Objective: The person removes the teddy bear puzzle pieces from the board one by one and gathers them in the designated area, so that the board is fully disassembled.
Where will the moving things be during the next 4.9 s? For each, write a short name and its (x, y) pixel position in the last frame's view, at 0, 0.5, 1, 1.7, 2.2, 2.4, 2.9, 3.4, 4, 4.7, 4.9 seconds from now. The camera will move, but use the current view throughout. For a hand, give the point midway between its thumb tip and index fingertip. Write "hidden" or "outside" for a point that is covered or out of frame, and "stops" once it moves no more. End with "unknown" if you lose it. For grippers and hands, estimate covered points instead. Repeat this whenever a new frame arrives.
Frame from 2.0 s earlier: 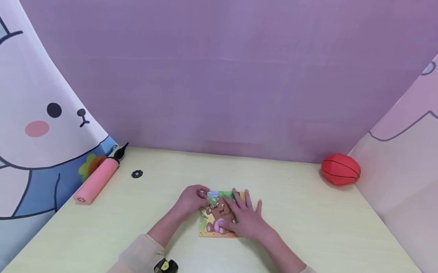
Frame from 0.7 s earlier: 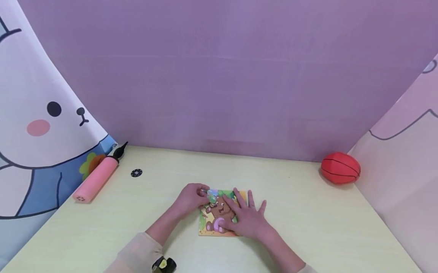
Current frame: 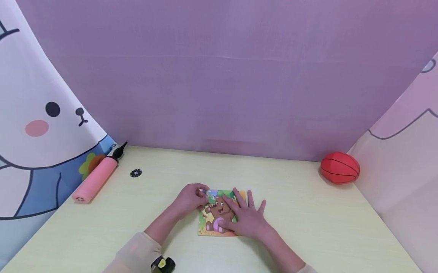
blue and green puzzle piece: (211, 196) (211, 195) (209, 195) (200, 194) (181, 192) (175, 193) (164, 194) (150, 193) (138, 192) stops
left hand: (207, 196) (205, 195) (202, 193) (193, 192) (174, 191) (169, 192) (158, 192) (143, 192) (131, 191) (127, 190) (128, 190)

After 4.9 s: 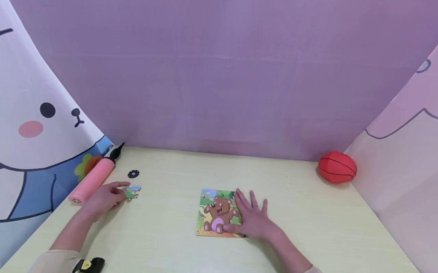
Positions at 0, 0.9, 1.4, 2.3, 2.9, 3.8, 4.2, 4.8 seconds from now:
left hand: (125, 191) (154, 187) (182, 194) (207, 199) (213, 202) (215, 202) (214, 199) (215, 193)

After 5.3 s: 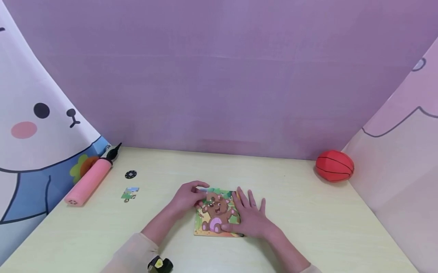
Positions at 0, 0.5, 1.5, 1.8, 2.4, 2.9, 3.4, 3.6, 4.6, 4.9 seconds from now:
brown and green bear-head puzzle piece: (214, 196) (204, 195) (203, 196) (202, 195) (196, 194) (181, 193) (170, 194) (167, 193) (154, 193) (152, 192)
left hand: (206, 191) (196, 192) (195, 193) (195, 192) (188, 190) (174, 189) (163, 188) (160, 188) (145, 188) (144, 189)

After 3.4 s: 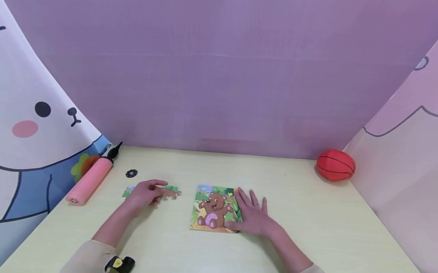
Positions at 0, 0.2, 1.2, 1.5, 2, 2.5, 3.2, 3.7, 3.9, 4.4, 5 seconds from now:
brown and green bear-head puzzle piece: (171, 193) (168, 192) (155, 192) stops
left hand: (164, 187) (161, 187) (146, 187) (145, 188) (144, 186) (163, 187) (192, 195) (205, 197) (210, 198) (219, 199) (223, 197)

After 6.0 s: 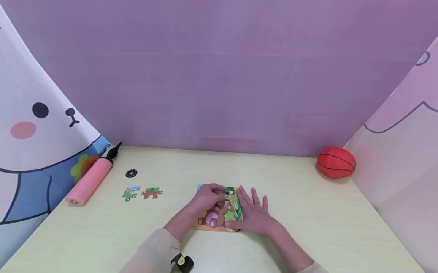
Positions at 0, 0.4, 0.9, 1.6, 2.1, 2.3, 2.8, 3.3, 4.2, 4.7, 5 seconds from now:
dark green and orange puzzle piece: (231, 193) (231, 193) (230, 193) (224, 188) (214, 190) (206, 190) (194, 190) (184, 191) (175, 192) stops
left hand: (224, 194) (225, 195) (225, 193) (218, 188) (207, 189) (201, 189) (188, 189) (178, 189) (169, 191) stops

